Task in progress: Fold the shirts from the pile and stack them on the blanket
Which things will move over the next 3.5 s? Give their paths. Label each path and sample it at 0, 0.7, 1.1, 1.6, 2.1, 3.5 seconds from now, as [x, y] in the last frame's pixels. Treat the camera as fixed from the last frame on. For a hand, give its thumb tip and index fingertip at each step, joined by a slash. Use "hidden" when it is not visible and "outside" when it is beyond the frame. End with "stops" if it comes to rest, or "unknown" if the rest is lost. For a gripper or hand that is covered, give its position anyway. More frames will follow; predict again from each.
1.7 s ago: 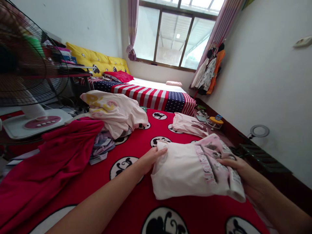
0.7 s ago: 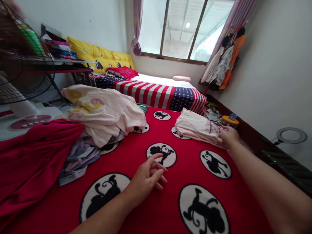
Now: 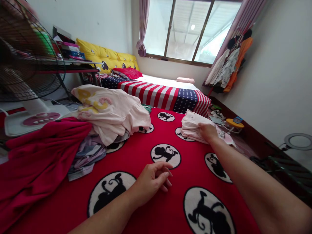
white shirt with pink print: [202, 126] [207, 130] stops
magenta T-shirt: [41, 162] [41, 162] [41, 162] [38, 153] hidden [149, 194]
left hand: [173, 172]/[174, 169] [173, 172]/[174, 169] [160, 159]/[164, 157] [85, 141]/[74, 127] unknown
right hand: [201, 127]/[199, 126] [185, 134]/[187, 127] [151, 206]/[154, 175] [149, 203]/[155, 177] [150, 203]/[154, 178] [199, 198]/[197, 179]

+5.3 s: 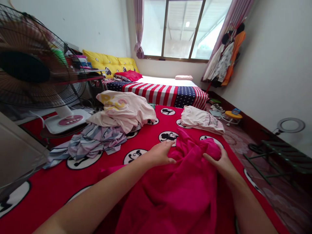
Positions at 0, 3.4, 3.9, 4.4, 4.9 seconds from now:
magenta T-shirt: [178, 185] [176, 189] [175, 189] [172, 199] [170, 173]
left hand: [177, 164]/[179, 144] [139, 151]/[141, 149] [143, 147]/[146, 144] [114, 182]/[121, 180] [136, 116]/[137, 112]

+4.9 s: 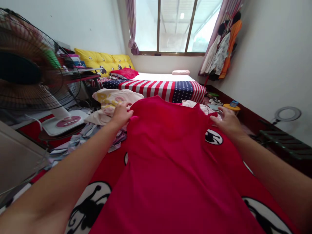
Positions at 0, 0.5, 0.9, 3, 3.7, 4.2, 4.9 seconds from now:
magenta T-shirt: [171, 166] [176, 171] [175, 167] [174, 155] [170, 161] [171, 159] [166, 153]
left hand: [133, 112]/[134, 108] [146, 154]/[144, 142] [167, 133]/[165, 123] [156, 112]/[152, 100] [127, 160]/[124, 161] [128, 163]/[126, 153] [124, 167]/[124, 149]
right hand: [210, 118]/[211, 113] [213, 150]/[210, 147] [187, 130]/[183, 126] [198, 114]/[200, 108] [221, 200]/[225, 206] [192, 163]/[191, 162] [162, 111]/[161, 112]

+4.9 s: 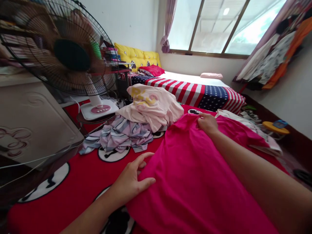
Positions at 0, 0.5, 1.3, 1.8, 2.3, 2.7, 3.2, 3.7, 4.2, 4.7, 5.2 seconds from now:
magenta T-shirt: [202, 175] [210, 174] [231, 198] [236, 192] [237, 206] [228, 183] [217, 170] [224, 171] [224, 173] [222, 184] [220, 197]
left hand: [154, 180]/[154, 156] [159, 194]/[158, 188] [192, 226]/[193, 218] outside [217, 169]/[214, 156] [210, 160]/[205, 146] [210, 160]/[205, 146] [210, 160]/[205, 145] [209, 161]/[202, 143] [208, 160]/[200, 143] [208, 158]/[200, 144]

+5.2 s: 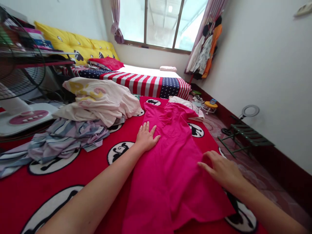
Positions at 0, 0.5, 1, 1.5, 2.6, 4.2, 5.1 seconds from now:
magenta T-shirt: [171, 159] [169, 147] [166, 144] [165, 139] [158, 145] [162, 150] [157, 156]
left hand: [160, 135]/[155, 126] [180, 163]/[189, 144] [178, 164]/[186, 163] [183, 164]/[186, 161] [178, 160]/[184, 159] [161, 119]/[162, 119] [159, 117]/[160, 115]
right hand: [199, 160]/[202, 159] [201, 184]/[211, 191] [191, 118]/[195, 113] [190, 104]/[191, 105] [184, 156]/[187, 157] [184, 189]/[179, 191] unknown

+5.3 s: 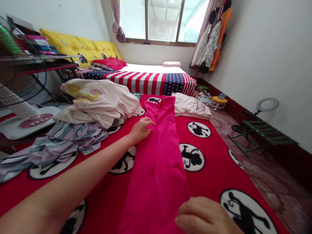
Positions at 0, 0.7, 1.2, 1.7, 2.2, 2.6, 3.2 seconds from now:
magenta T-shirt: [158, 159] [160, 157] [158, 163] [153, 168] [160, 158] stops
left hand: [150, 130]/[155, 128] [125, 220]/[156, 190] [145, 204]/[148, 212] outside [160, 125]/[156, 118] [150, 125]/[155, 123] [155, 127]/[154, 118]
right hand: [192, 220]/[180, 216] [185, 194]/[170, 191] [182, 204]/[173, 201] [184, 223]/[172, 219] [178, 116]/[177, 109] [175, 112]/[177, 115] [163, 116]/[163, 116]

